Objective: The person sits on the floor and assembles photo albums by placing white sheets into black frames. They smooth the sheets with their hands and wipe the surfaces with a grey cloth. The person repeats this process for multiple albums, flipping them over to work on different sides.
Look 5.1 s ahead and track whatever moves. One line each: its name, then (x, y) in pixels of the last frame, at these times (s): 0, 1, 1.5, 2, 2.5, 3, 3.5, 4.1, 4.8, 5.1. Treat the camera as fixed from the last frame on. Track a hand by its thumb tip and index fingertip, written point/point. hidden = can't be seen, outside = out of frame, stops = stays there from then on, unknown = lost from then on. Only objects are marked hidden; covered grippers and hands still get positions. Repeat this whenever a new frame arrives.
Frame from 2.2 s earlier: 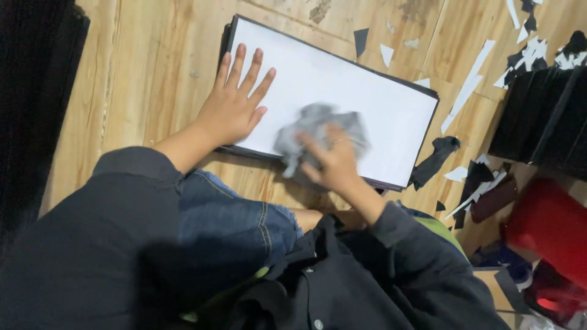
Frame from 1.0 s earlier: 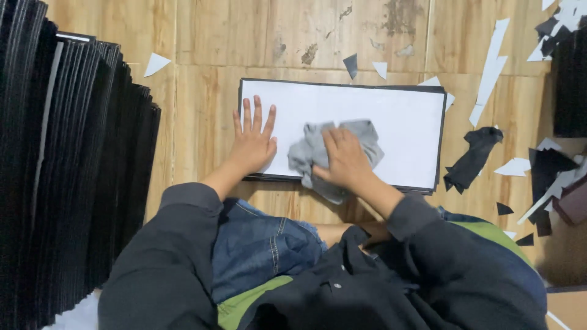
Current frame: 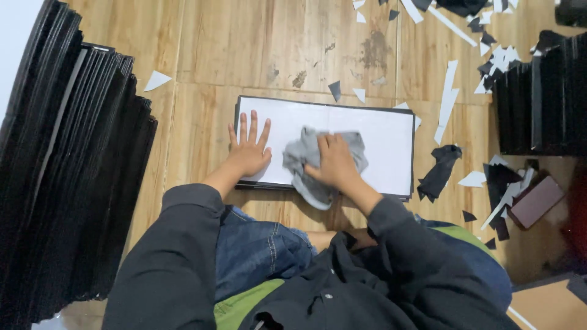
grey cloth: (323, 163) (341, 152) (342, 206) (300, 130) (307, 180) (267, 172) (283, 129) (387, 173) (465, 129) (465, 129)
brown album cover with black border: (550, 306) (550, 306) (550, 306) (550, 306) (550, 306) (550, 306) (550, 306) (550, 306) (442, 198) (401, 158)
left hand: (269, 150)/(270, 121) (283, 159)/(268, 120) (259, 174)/(253, 118) (243, 182)/(244, 123) (245, 173)/(241, 123) (232, 182)/(243, 128) (232, 179)/(237, 130) (233, 177)/(241, 131) (217, 172)/(230, 133) (210, 157)/(213, 126)
right hand: (306, 165)/(320, 136) (325, 151)/(339, 120) (328, 212)/(338, 186) (287, 126)/(299, 102) (308, 177)/(319, 159) (259, 195)/(241, 164) (268, 131)/(271, 99) (381, 185)/(392, 153) outside unknown

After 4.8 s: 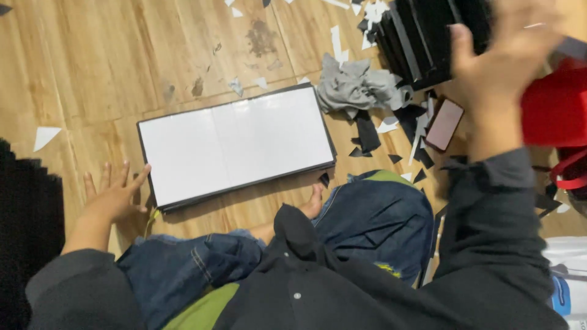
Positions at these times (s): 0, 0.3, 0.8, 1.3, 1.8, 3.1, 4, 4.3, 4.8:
brown album cover with black border: (364, 150) (317, 128) (245, 95) (245, 127) (248, 147) (249, 140) (251, 140) (252, 140) (246, 143)
left hand: (146, 208)/(146, 165) (134, 196)/(126, 163) (82, 159)/(111, 157) (161, 157)/(144, 151) (170, 189)/(151, 184) (191, 211)/(210, 160) (203, 173)/(187, 142) (204, 179)/(184, 144) (213, 188)/(208, 151)

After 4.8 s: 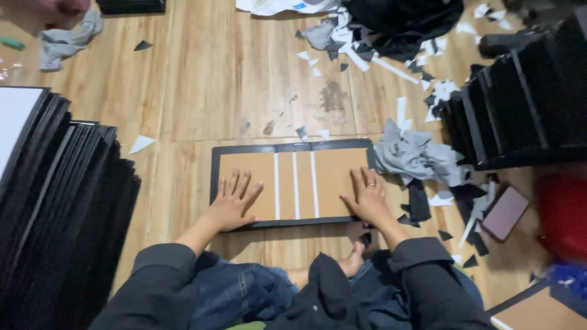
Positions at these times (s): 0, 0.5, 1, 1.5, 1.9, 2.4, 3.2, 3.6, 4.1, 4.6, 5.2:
left hand: (259, 220)/(263, 185) (260, 220)/(251, 174) (257, 218)/(251, 174) unknown
right hand: (343, 197)/(354, 172) (345, 197)/(356, 172) (344, 197)/(355, 172) (347, 194)/(356, 172) (370, 179)/(372, 172) (351, 192)/(369, 170) (341, 185)/(355, 162) (340, 185)/(354, 162) (343, 175)/(351, 164) (358, 122)/(362, 117) (351, 105)/(347, 105)

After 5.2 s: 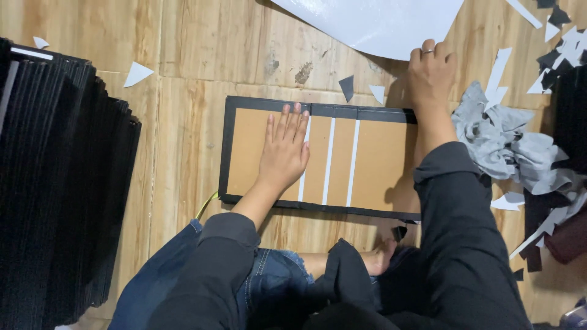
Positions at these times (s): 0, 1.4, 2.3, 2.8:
glossy white sheet: (376, 18) (320, 66) (321, 61) (321, 100)
left hand: (307, 142)/(307, 112) (297, 144)/(300, 117) (316, 132)/(310, 131) (286, 104)/(282, 97)
right hand: (425, 62)/(421, 61) (355, 125)/(349, 117) (345, 124)/(341, 112) (374, 86)/(368, 87)

